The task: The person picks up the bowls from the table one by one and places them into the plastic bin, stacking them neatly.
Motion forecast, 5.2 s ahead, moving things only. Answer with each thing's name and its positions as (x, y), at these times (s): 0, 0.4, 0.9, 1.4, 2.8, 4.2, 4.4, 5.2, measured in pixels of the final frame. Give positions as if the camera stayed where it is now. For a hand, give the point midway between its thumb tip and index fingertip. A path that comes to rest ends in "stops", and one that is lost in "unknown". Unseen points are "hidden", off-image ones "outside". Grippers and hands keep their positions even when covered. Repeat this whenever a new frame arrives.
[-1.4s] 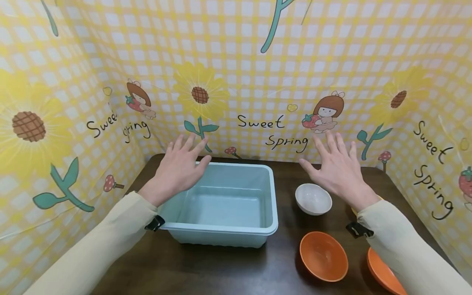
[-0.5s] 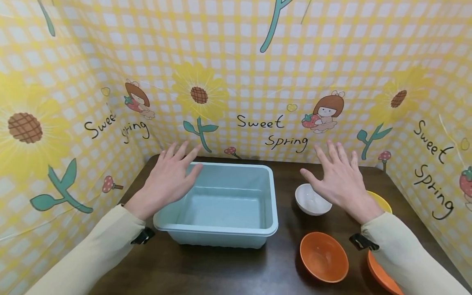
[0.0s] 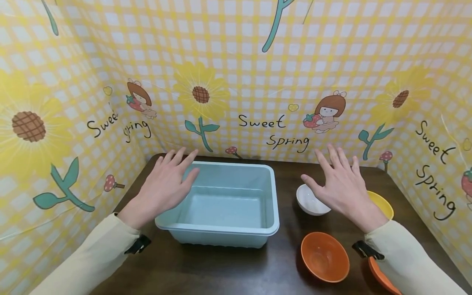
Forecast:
right hand: (300, 163) (299, 168) (302, 174) (304, 185) (309, 222) (313, 251) stops

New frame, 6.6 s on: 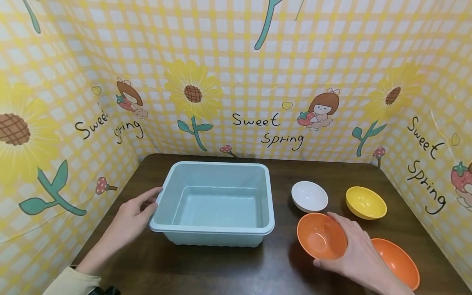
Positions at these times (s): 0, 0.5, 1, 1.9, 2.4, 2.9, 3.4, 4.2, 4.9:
orange bowl: (322, 237) (323, 234) (322, 232) (315, 221) (307, 213) (297, 201) (284, 194) (264, 176) (242, 168)
right hand: (310, 233) (310, 231) (309, 230) (303, 219) (296, 211) (286, 200) (274, 194) (254, 175) (235, 168)

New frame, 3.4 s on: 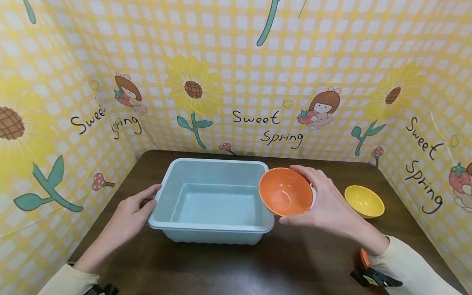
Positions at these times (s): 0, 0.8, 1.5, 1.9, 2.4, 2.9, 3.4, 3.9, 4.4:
orange bowl: (285, 193) (265, 174) (243, 167) (232, 166) (223, 164) (213, 166) (205, 170) (201, 172) (197, 177)
right hand: (275, 192) (255, 173) (236, 166) (225, 165) (216, 164) (208, 166) (200, 169) (195, 171) (192, 176)

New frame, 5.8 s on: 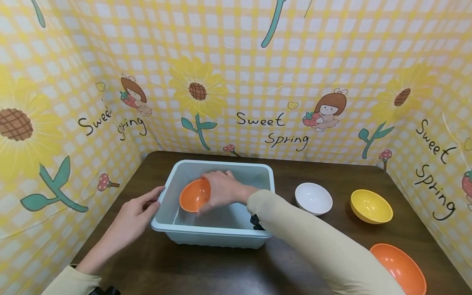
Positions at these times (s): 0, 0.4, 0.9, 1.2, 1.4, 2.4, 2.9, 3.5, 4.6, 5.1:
right hand: (192, 194) (193, 197) (193, 198) (193, 200) (193, 200) (197, 202) (196, 202) (195, 196) (206, 187) (221, 183)

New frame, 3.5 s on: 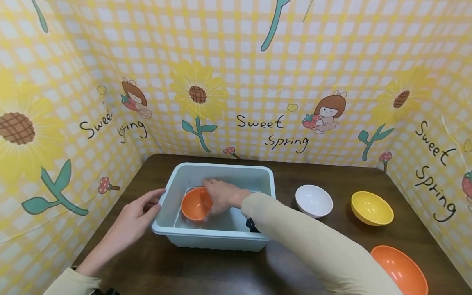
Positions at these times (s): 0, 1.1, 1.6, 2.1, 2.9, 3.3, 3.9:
right hand: (196, 198) (207, 189) (222, 185) (241, 188) (283, 195) (303, 206) (337, 233)

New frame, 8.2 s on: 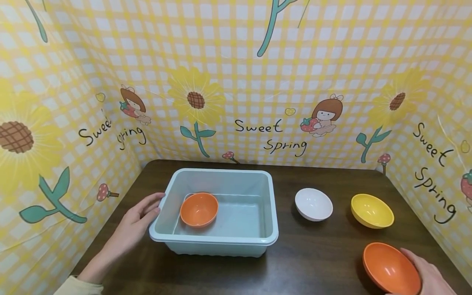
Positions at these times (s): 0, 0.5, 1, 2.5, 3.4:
orange bowl: hidden hidden hidden (370, 247) (360, 236)

